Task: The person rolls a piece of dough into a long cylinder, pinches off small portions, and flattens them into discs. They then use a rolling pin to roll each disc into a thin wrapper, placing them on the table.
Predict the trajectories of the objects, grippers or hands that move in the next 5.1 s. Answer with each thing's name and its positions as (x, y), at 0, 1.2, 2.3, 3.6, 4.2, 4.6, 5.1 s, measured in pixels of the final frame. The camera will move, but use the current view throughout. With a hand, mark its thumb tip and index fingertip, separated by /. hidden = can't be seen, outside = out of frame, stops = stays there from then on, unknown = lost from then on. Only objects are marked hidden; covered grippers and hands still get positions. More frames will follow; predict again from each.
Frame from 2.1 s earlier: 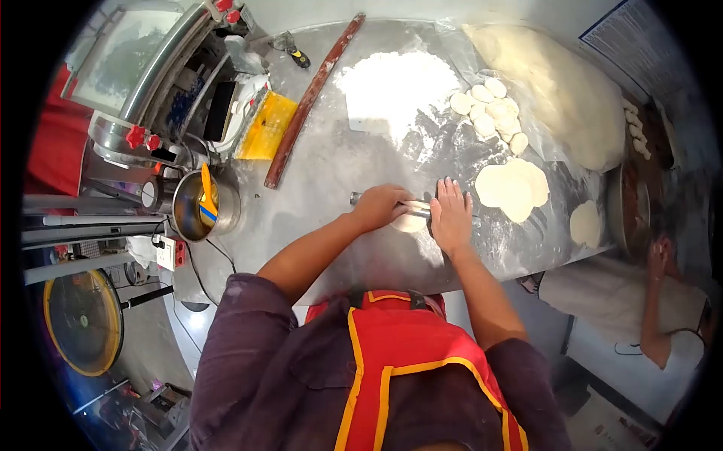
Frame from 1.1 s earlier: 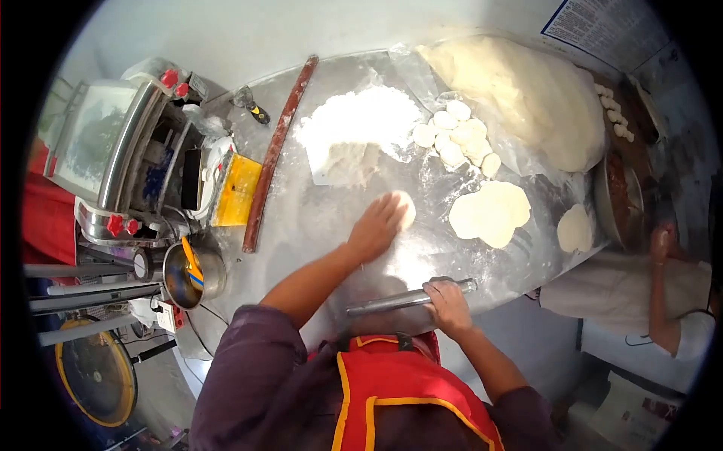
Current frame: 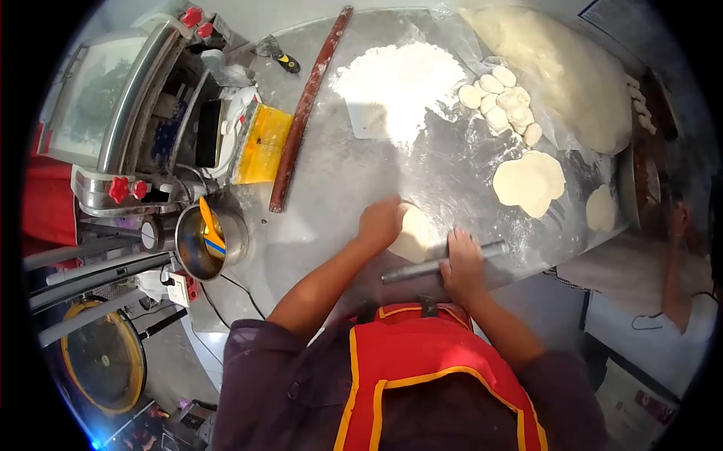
metal rolling pin: (441, 264) (443, 216) (454, 269) (460, 266) (451, 268) (456, 264) (473, 255)
round dough wrapper: (411, 232) (424, 219) (522, 184) (543, 171) stops
round dough disc: (532, 134) (532, 134) (532, 134) (530, 148) (469, 216) (469, 208) (465, 238)
left hand: (404, 210)/(400, 209) (424, 211)/(416, 206) (522, 204)/(530, 169) (525, 155)/(535, 146) (487, 215)/(491, 189) (496, 207)/(497, 180) (440, 258)/(435, 233)
right hand: (440, 257)/(451, 233) (426, 187)/(439, 165) (452, 277)/(453, 260) (455, 276)/(455, 259) (450, 276)/(455, 259) (453, 275)/(454, 258) (494, 264)/(502, 244)

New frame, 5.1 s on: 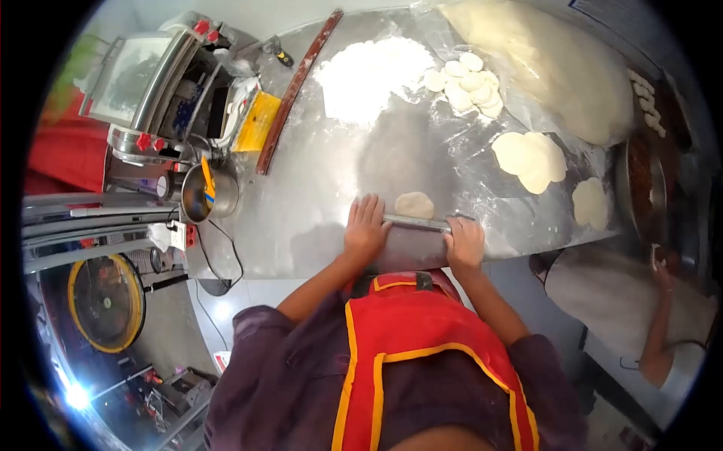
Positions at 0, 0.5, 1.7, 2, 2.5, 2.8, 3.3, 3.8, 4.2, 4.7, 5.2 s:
metal rolling pin: (420, 223) (424, 158) (419, 206) (423, 228) (426, 219) (417, 184) (415, 190) (412, 194) (410, 183) (407, 183) (411, 190)
round dough disc: (413, 206) (413, 206) (417, 182) (417, 121) (419, 198) (416, 182) (405, 191) (397, 195) (406, 183) (403, 184) (400, 186)
left hand: (389, 224)/(382, 198) (408, 115)/(395, 90) (417, 170)/(412, 162) (411, 118)/(398, 107) (412, 195)/(403, 182) (417, 169)/(410, 164) (407, 171)/(404, 173) (395, 170)/(391, 173) (405, 174)/(396, 172) (400, 174)/(394, 170) (397, 182)/(393, 179)
right hand: (444, 237)/(452, 216) (458, 125)/(471, 104) (435, 218)/(445, 200) (445, 237)/(450, 220) (433, 205)/(449, 186) (419, 151)/(433, 134) (411, 158)/(425, 138) (409, 169)/(420, 148) (401, 152)/(410, 133) (394, 146)/(407, 128) (399, 158)/(411, 135)

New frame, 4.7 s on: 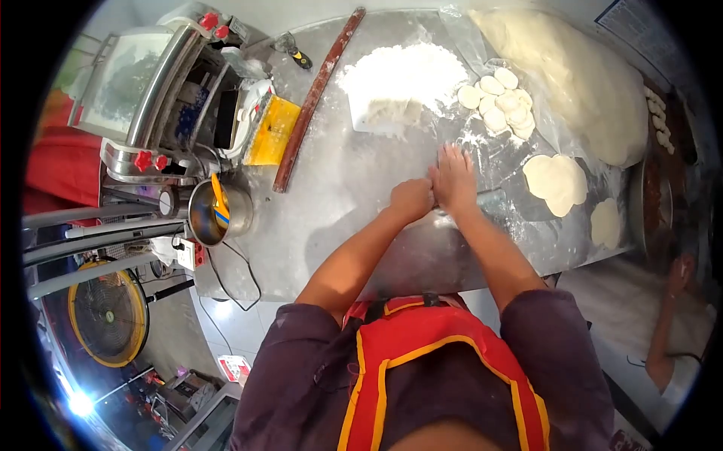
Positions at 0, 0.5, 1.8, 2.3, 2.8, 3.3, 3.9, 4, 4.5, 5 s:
metal rolling pin: (443, 209) (446, 215) hidden (454, 256) (453, 254) (446, 248) (421, 176) (421, 168) (425, 219) (446, 195)
round dough disc: (435, 206) (431, 208) (518, 179) (518, 179) (518, 179) (518, 179) (518, 179) (518, 179) (518, 179) hidden
round dough disc: (469, 96) (469, 96) (431, 203) (434, 189) (427, 126) (424, 220) (415, 184) (415, 184) (419, 196) hidden
left hand: (435, 198)/(427, 192) (431, 206)/(425, 201) (461, 201)/(459, 172) (429, 176)/(419, 156) (428, 147)/(430, 130) (418, 234)/(430, 214) (407, 145)/(393, 117) (407, 133)/(392, 105) (420, 188)/(415, 169) (423, 203)/(421, 200)

